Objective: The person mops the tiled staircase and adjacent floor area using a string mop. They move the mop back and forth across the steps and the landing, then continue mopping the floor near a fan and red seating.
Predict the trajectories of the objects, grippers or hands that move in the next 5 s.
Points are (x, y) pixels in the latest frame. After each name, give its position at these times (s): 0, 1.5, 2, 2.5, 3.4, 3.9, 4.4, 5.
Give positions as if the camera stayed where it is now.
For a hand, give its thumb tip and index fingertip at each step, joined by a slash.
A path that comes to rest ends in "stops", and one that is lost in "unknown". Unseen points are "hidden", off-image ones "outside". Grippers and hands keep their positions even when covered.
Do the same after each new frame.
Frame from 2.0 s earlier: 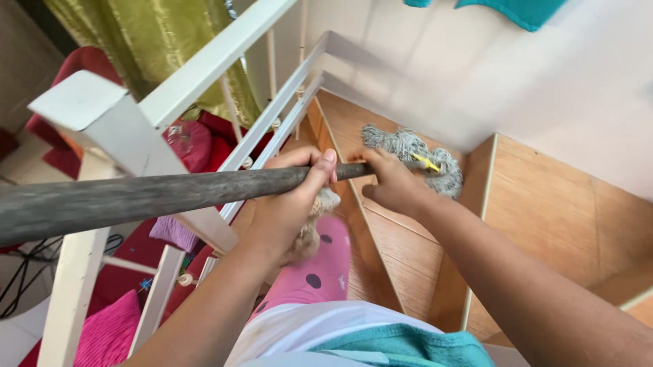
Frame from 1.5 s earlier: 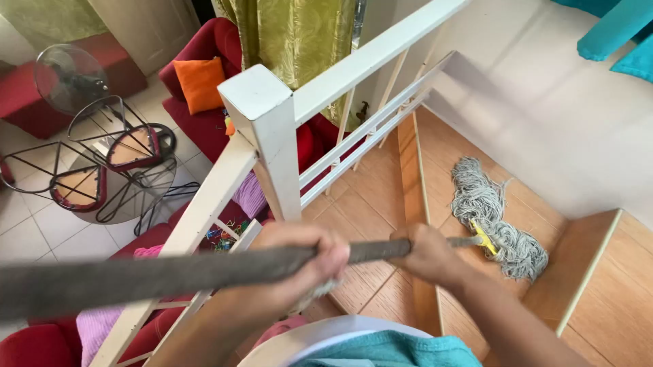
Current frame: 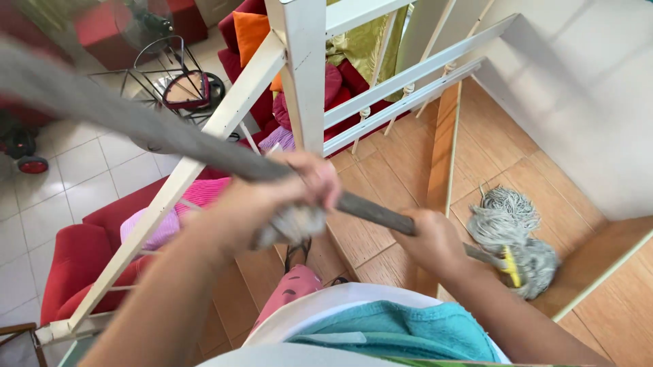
string mop with wooden handle: (400, 223) (206, 262) (191, 298) (210, 350) (252, 315) (278, 259) (162, 350) (235, 300)
dirty white rag: (292, 224) (81, 336) outside outside outside (219, 321) outside outside
left hand: (323, 171)/(322, 200) outside (57, 348)/outside (80, 365)/outside outside (220, 299)/(228, 307) outside outside
right hand: (395, 230)/(398, 234) (211, 266)/(227, 268) (205, 284)/(216, 284) (239, 327)/(245, 331) (287, 289)/(283, 281) (301, 242)/(306, 236) (195, 323)/(201, 324) (263, 278)/(266, 278)

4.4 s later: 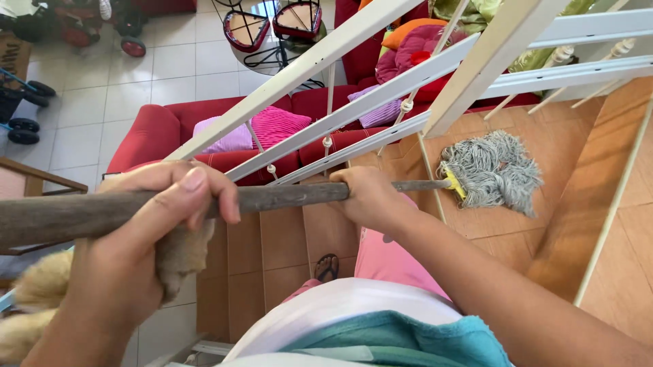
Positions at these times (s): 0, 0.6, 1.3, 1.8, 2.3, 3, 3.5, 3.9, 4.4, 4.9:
string mop with wooden handle: (339, 191) (418, 182) (413, 200) (389, 184) (372, 194) (229, 199) (196, 213) (236, 260) (207, 260) (208, 256)
dirty white rag: (186, 250) (378, 254) (349, 168) (324, 255) (289, 269) (129, 232) (116, 261) (136, 285) (112, 279) (115, 303)
left hand: (206, 180)/(200, 226) (378, 202)/(382, 212) (321, 15)/(307, 60) (295, 181)/(299, 232) (255, 192)/(272, 240) (32, 195)/(46, 221) (83, 215)/(83, 240) (151, 230)/(146, 250) (101, 228)/(94, 249) (95, 254)/(90, 280)
right hand: (338, 198)/(346, 202) (412, 190)/(414, 191) (388, 213)/(389, 222) (379, 188)/(378, 191) (364, 205)/(367, 206) (224, 194)/(238, 198) (215, 209)/(215, 207) (257, 257)/(264, 262) (228, 250)/(240, 256) (232, 247)/(239, 252)

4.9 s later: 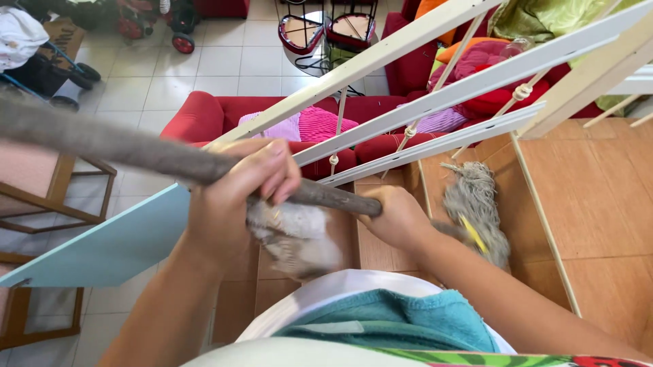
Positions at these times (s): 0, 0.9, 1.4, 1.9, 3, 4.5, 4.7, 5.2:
string mop with wooden handle: (369, 207) (359, 180) (382, 184) (427, 205) (405, 57) (394, 60) (399, 67) outside
dirty white rag: (294, 236) (266, 188) (303, 218) (354, 191) outside outside outside outside
left hand: (276, 152)/(262, 192) (254, 79)/(245, 120) (303, 123)/(296, 174) (371, 120)/(356, 148) outside outside outside outside
right hand: (359, 215)/(365, 223) (346, 192)/(356, 200) (369, 201)/(371, 205) (403, 217)/(417, 232) (400, 108)/(403, 114) (395, 114)/(396, 117) (395, 117)/(393, 122) (356, 40)/(361, 51)

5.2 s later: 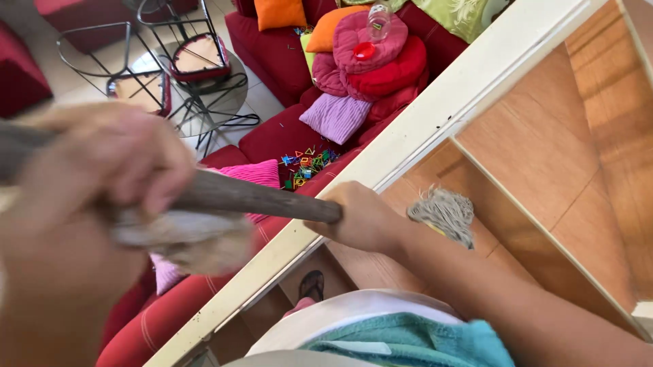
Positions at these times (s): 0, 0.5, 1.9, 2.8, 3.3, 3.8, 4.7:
string mop with wooden handle: (329, 212) (459, 271) (353, 225) (440, 260) (345, 219) (494, 290) outside
dirty white rag: (194, 240) (409, 317) (217, 308) (359, 254) (172, 253) outside outside
left hand: (129, 143)/(133, 170) (399, 244)/(397, 279) (231, 226)/(239, 279) (396, 220)/(388, 242) (189, 170)/(185, 228) (486, 290)/(490, 323) (465, 365)/outside
right hand: (315, 227)/(328, 231) (421, 278)/(435, 288) (344, 243)/(354, 243) (426, 273)/(430, 278) (328, 234)/(341, 237) (451, 284)/(450, 285) (474, 358)/(468, 358)

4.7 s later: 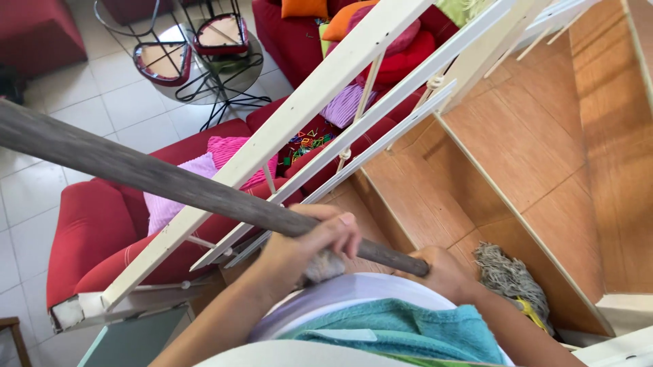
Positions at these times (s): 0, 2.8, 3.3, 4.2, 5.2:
string mop with wooden handle: (416, 267) (239, 257) (272, 295) (199, 292) (242, 314)
dirty white rag: (322, 267) (130, 285) (140, 366) outside (110, 364)
left hand: (348, 221)/(332, 254) (76, 288)/(72, 293) (111, 341)/(133, 356) (32, 360)/outside (99, 331)/(97, 353)
right hand: (399, 280)/(396, 282) (249, 261)/(248, 257) (289, 292)/(300, 285) (222, 281)/(230, 278) (266, 303)/(274, 304)

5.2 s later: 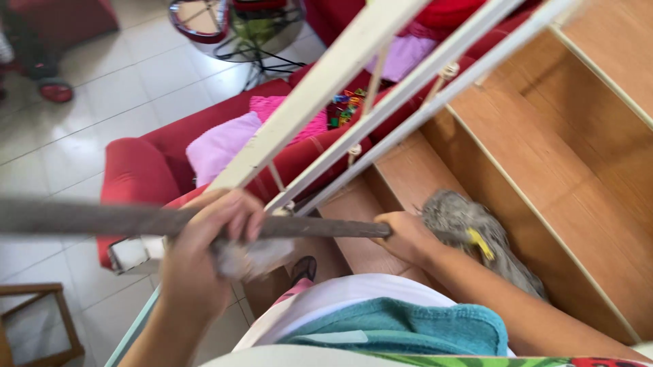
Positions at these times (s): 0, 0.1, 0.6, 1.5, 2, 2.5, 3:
string mop with wooden handle: (380, 230) (352, 221) (357, 218) (365, 223) (352, 221) (397, 271) (317, 223)
dirty white rag: (253, 257) (209, 286) (210, 289) (219, 241) (228, 296) (282, 319) (150, 282)
left hand: (235, 206)/(234, 239) (183, 231)/(185, 269) (184, 211)/(183, 266) (201, 166)/(189, 198) (184, 245)/(183, 285) (267, 273)/(262, 306) (77, 229)/(82, 250)
right hand: (373, 238)/(384, 241) (354, 226)/(361, 228) (354, 222)/(360, 224) (355, 227)/(370, 234) (352, 225)/(358, 228) (398, 274)/(407, 280) (312, 226)/(319, 227)

